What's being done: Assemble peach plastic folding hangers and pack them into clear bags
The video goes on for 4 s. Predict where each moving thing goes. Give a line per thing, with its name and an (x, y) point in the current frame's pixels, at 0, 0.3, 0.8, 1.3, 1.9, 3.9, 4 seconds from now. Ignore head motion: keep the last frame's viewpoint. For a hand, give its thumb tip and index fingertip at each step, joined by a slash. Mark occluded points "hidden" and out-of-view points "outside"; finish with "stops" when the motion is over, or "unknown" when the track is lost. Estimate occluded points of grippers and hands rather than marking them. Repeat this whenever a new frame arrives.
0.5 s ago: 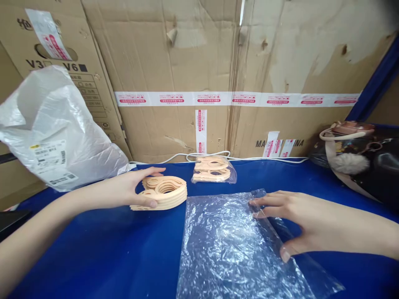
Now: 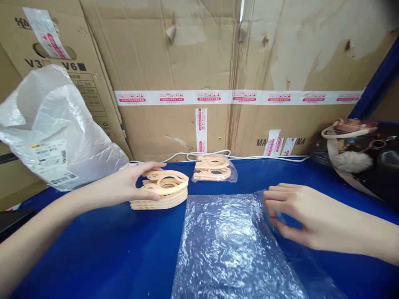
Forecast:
clear plastic bag: (231, 248) (236, 266) (236, 266) (236, 266) (236, 266) (246, 257) (246, 257)
peach folding hanger: (164, 182) (195, 200) (228, 227) (229, 226) (231, 228) (274, 223) (274, 223)
left hand: (161, 192)/(165, 166) (193, 202)/(197, 177) (227, 238)/(220, 203) (222, 234)/(218, 217) (228, 230)/(226, 220) outside/(204, 221) outside/(204, 221)
right hand: (270, 220)/(281, 226) (262, 219)/(255, 208) (240, 225)/(243, 235) (242, 223)/(239, 228) (238, 272)/(227, 200) (280, 228)/(272, 230) (282, 231)/(271, 234)

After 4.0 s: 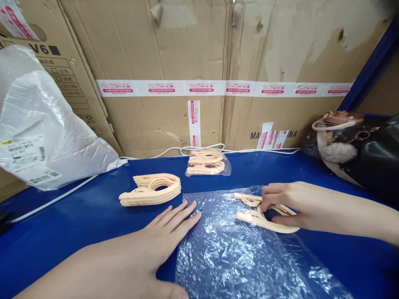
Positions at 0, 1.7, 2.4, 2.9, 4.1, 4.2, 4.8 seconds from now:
clear plastic bag: (237, 248) (241, 242) (243, 236) (241, 236) (234, 239) (234, 236) (231, 232)
peach folding hanger: (265, 213) (231, 210) (212, 210) (208, 198) stops
peach folding hanger: (153, 184) (153, 184) (153, 184) (153, 184) (155, 184) (155, 185) (166, 182)
left hand: outside/(196, 215) outside/(239, 283) outside/(246, 271) (211, 294)/(247, 277) (158, 196)/(166, 167) (152, 194)/(159, 167) (164, 196)/(172, 166)
right hand: (272, 220)/(262, 223) (248, 229)/(242, 202) (236, 211)/(238, 198) (242, 211)/(235, 185) (281, 244)/(247, 193) (279, 242)/(246, 191) (263, 198)/(248, 178)

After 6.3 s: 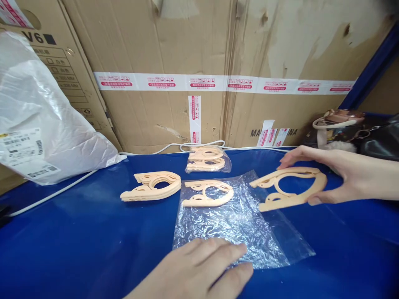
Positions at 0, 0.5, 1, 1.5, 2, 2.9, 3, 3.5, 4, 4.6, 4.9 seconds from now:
clear plastic bag: (232, 223) (233, 223) (233, 224) (234, 226) (234, 225) (237, 231) stops
peach folding hanger: (289, 188) (262, 208) (235, 228) (216, 230) (214, 230) (215, 236) stops
peach folding hanger: (153, 184) (153, 184) (153, 184) (153, 184) (153, 184) (153, 184) (153, 184) (153, 183) (157, 179) (226, 220) (222, 217)

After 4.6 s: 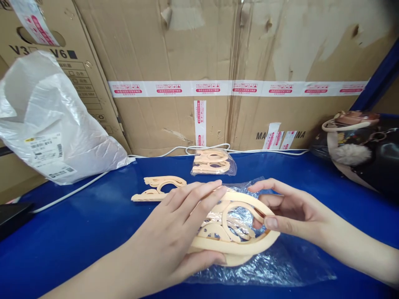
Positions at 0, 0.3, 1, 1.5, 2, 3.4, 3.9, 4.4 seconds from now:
clear plastic bag: (256, 253) (256, 253) (256, 253) (245, 238) (251, 241) (246, 240) stops
peach folding hanger: (232, 223) (229, 219) (282, 173) (279, 200) (237, 206) (219, 203) stops
left hand: (224, 252)/(226, 194) (226, 252)/(225, 194) (185, 199)/(201, 186) (182, 198)/(200, 197) (195, 198)/(199, 196) (189, 190)/(196, 194) (190, 189)/(193, 193) (189, 190)/(198, 192)
right hand: (262, 219)/(247, 193) (262, 251)/(245, 191) (289, 188)/(273, 155) (298, 211)/(262, 177) (260, 221)/(244, 178) (238, 213)/(231, 181) stops

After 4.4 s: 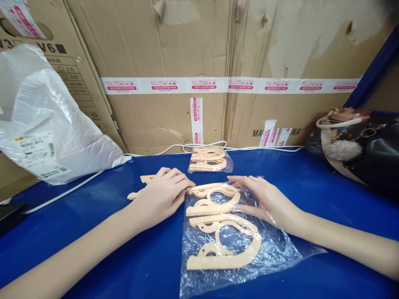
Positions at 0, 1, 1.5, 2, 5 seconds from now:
peach folding hanger: (145, 183) (168, 184) (160, 184) (210, 188) (234, 240)
left hand: (186, 187)/(195, 189) (178, 192)/(182, 174) (144, 195)/(157, 170) (190, 201)/(196, 168) (179, 260)/(211, 204)
right hand: (233, 206)/(227, 181) (238, 209)/(230, 179) (254, 185)/(243, 167) (259, 185)/(248, 182) (277, 250)/(257, 213)

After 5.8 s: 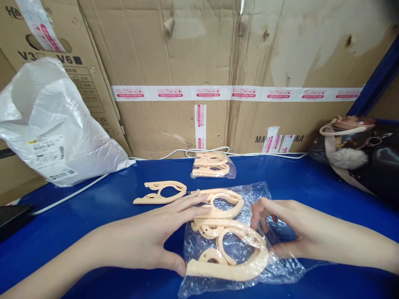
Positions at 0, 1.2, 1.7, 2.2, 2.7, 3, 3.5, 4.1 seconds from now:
clear plastic bag: (242, 238) (253, 258) stops
peach folding hanger: (228, 249) (224, 267) stops
peach folding hanger: (160, 193) (164, 193) (167, 174) (231, 223) stops
left hand: (185, 267)/(212, 209) (161, 206)/(169, 175) (171, 183)/(165, 164) (223, 247)/(227, 204) (220, 259)/(227, 197) (217, 252)/(226, 199) (220, 277)/(223, 198) (223, 268)/(223, 199)
right hand: (269, 256)/(259, 233) (259, 223)/(243, 200) (260, 196)/(252, 185) (264, 228)/(266, 237) (265, 230)/(263, 240) (264, 231)/(262, 238) (265, 227)/(263, 235) (264, 227)/(252, 229)

